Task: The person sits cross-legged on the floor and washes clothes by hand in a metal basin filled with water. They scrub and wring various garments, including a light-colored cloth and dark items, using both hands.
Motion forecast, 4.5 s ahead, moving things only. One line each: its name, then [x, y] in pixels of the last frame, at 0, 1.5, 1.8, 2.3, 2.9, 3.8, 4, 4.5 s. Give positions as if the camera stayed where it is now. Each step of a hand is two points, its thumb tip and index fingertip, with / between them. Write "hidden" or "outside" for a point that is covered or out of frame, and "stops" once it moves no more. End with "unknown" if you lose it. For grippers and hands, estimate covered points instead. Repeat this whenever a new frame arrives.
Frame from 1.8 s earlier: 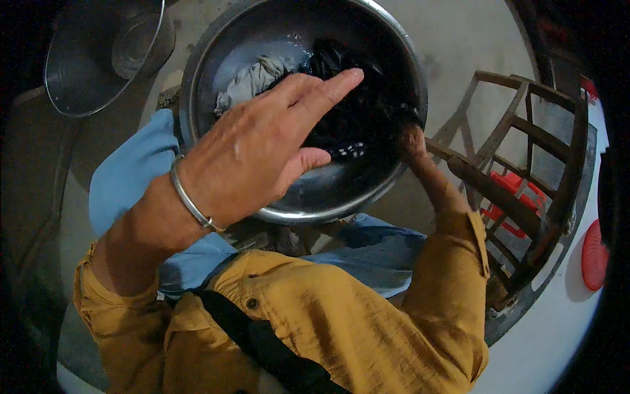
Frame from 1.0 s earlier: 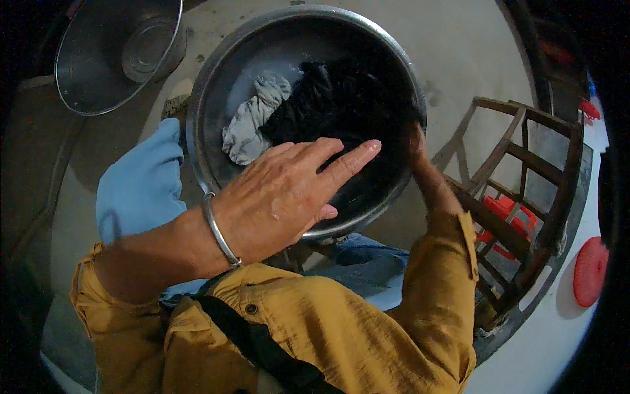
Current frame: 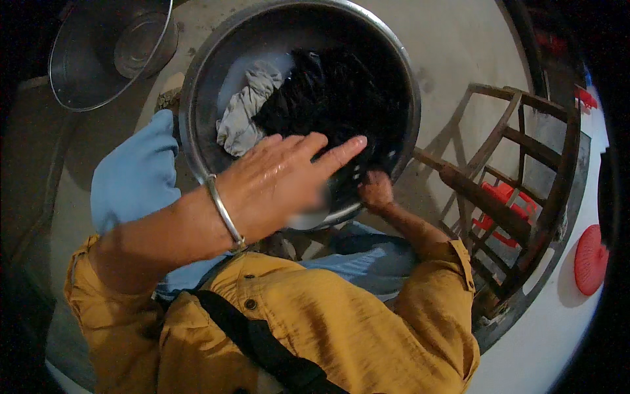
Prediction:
black garment with white markings: [340, 108] [323, 124] [314, 123] [304, 77] [302, 131] [309, 116] [295, 113] [283, 128]
left hand: [307, 193]/[359, 136] [286, 146]/[322, 87] [270, 159]/[305, 99] [251, 179]/[283, 114] [262, 172]/[299, 115] [277, 170]/[320, 121] [258, 183]/[293, 131] [222, 117]/[233, 64]
right hand: [359, 182]/[362, 175] [404, 104]/[398, 98] [418, 65]/[409, 59] [241, 14]/[226, 34] [200, 95]/[199, 107] [419, 90]/[399, 79] [372, 17]/[349, 29] [191, 151]/[204, 130]

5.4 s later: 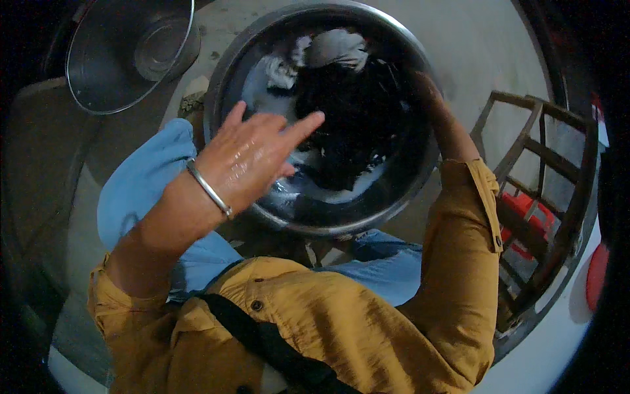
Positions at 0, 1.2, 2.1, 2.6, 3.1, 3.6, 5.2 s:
black garment with white markings: [356, 118] [355, 135] [323, 139] [319, 136] [328, 135] [355, 131] [352, 118]
left hand: [280, 165]/[321, 115] [287, 157]/[316, 113] [272, 131]/[299, 95] [248, 115]/[263, 75] [270, 123]/[292, 87] [274, 127]/[300, 91] [331, 107]/[335, 98]
right hand: [414, 84]/[410, 75] [321, 207]/[340, 206] [296, 218]/[300, 202] [259, 138]/[240, 148] [263, 192]/[267, 178] [419, 160]/[414, 152] [399, 110]/[383, 105]

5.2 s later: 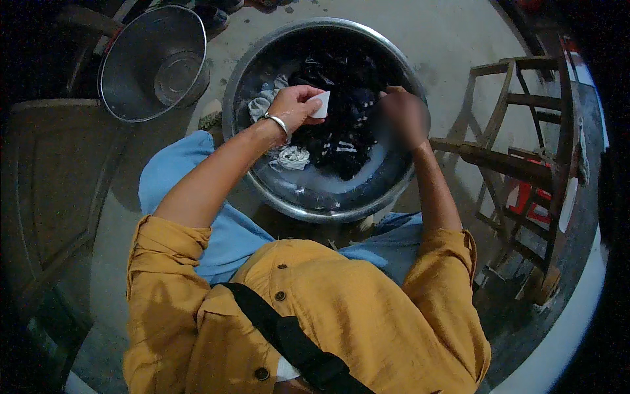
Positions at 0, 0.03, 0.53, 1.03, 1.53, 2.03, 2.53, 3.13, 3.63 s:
black garment with white markings: [345, 118] [345, 118] [345, 118] [345, 118] [334, 118] [346, 114] [333, 94] [312, 74] [326, 126]
small white soap piece: [320, 104] [320, 105] [405, 116] hidden hidden hidden hidden hidden hidden
left hand: [323, 99]/[325, 93] [324, 101]/[327, 94] [340, 103]/[340, 102] [330, 115]/[333, 112] [307, 98]/[309, 91] [326, 120]/[330, 112] [314, 137]/[320, 127] [313, 142]/[318, 130] [286, 117]/[289, 105]
right hand: [375, 85]/[363, 88] [372, 85]/[361, 86] [428, 116]/[423, 110] [585, 208]/[586, 204] [359, 109]/[368, 104] [385, 102]/[386, 97] [397, 31]/[403, 31] [238, 65]/[238, 57] [252, 196]/[248, 174]

